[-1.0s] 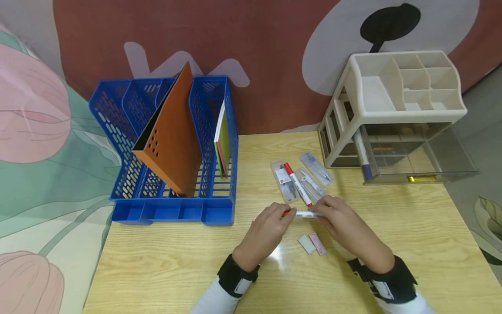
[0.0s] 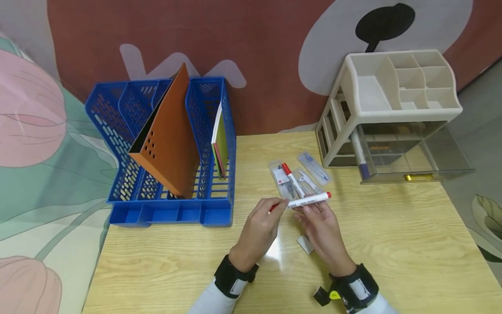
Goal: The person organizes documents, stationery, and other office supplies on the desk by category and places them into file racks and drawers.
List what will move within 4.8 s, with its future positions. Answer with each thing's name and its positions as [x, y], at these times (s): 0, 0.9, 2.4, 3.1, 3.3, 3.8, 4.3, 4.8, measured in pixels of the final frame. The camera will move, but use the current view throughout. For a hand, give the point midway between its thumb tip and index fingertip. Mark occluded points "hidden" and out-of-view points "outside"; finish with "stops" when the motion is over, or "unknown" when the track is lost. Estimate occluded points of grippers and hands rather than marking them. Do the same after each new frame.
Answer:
white marker with red cap: [304, 201] [330, 201] [419, 172] [421, 159] [413, 154] [395, 149] [381, 149] [374, 150]
left hand: [287, 206] [286, 203] [280, 202] [286, 213] [286, 221] [282, 222] [280, 221] [279, 219]
right hand: [307, 198] [330, 200] [422, 163] [417, 151] [408, 146] [393, 142] [382, 143] [375, 146]

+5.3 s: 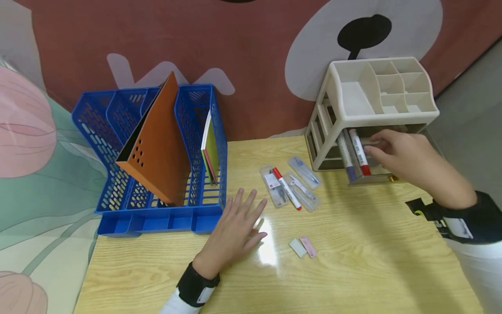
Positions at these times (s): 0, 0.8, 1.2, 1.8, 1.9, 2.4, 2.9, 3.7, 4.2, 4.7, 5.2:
white marker with red cap: [287, 188] [287, 188] [287, 188] [287, 188] [287, 188] [287, 188] [285, 187] [281, 186] [281, 186] [278, 200] [278, 205]
left hand: [268, 218] [270, 206] [273, 197] [271, 190] [271, 190] [271, 191] [271, 191] [271, 193] [269, 193] [266, 193] [267, 200]
right hand: [370, 145] [358, 170] [337, 185] [315, 191] [313, 190] [296, 188] [292, 193] [290, 197] [292, 196] [288, 204] [286, 207]

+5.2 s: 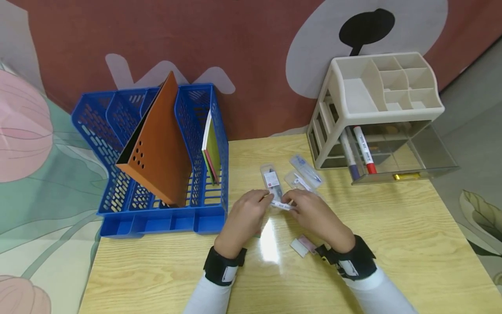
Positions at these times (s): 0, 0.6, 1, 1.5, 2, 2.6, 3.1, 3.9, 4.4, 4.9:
white marker with red cap: [280, 205] [282, 194] [286, 186] [289, 187] [304, 191] [338, 193] [368, 187] [400, 170] [398, 146] [387, 137]
left hand: [270, 200] [266, 198] [270, 192] [282, 196] [270, 191] [266, 190] [267, 189] [269, 200] [268, 206] [269, 213]
right hand: [289, 207] [293, 189] [288, 190] [289, 187] [306, 188] [339, 192] [373, 183] [401, 163] [404, 147] [394, 139]

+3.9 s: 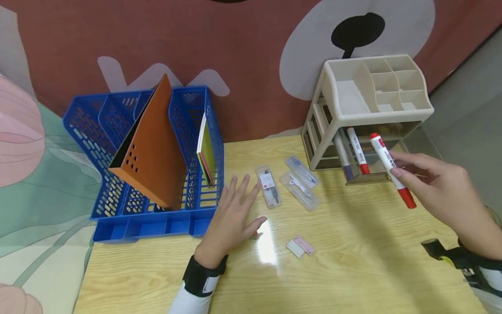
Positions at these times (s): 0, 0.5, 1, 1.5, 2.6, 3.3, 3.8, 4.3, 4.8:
white marker with red cap: [392, 170] [389, 147] [378, 138] [378, 149] [373, 144] stops
left hand: [265, 202] [263, 208] [265, 214] [264, 216] [264, 203] [266, 205] stops
right hand: [393, 163] [396, 147] [387, 140] [379, 143] [392, 143] [426, 169] [421, 178] [413, 176] [407, 165]

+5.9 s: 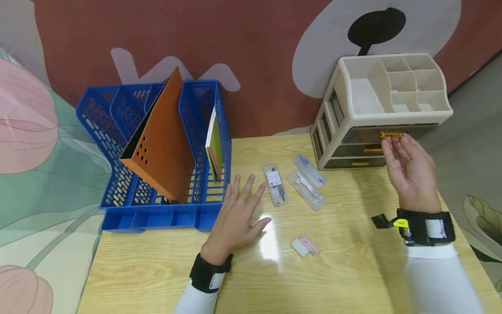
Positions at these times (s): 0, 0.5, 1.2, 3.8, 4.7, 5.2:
clear middle drawer with gold handle: [369, 150] [369, 150] [371, 150] [380, 172] stops
right hand: [406, 135] [404, 133] [387, 148] unknown

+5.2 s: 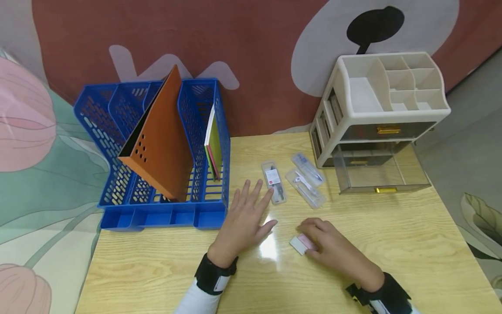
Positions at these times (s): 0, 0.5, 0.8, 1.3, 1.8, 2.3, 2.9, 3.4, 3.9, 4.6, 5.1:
pink eraser: [307, 242] [303, 238] [301, 236] [309, 225] [345, 195] [361, 164] [350, 162] [348, 163] stops
left hand: [276, 206] [280, 208] [278, 208] [275, 204] [267, 199] stops
right hand: [304, 239] [303, 237] [301, 236] [310, 225] [343, 195] [364, 164] [353, 162] [351, 163] [359, 158] [330, 192] [305, 220]

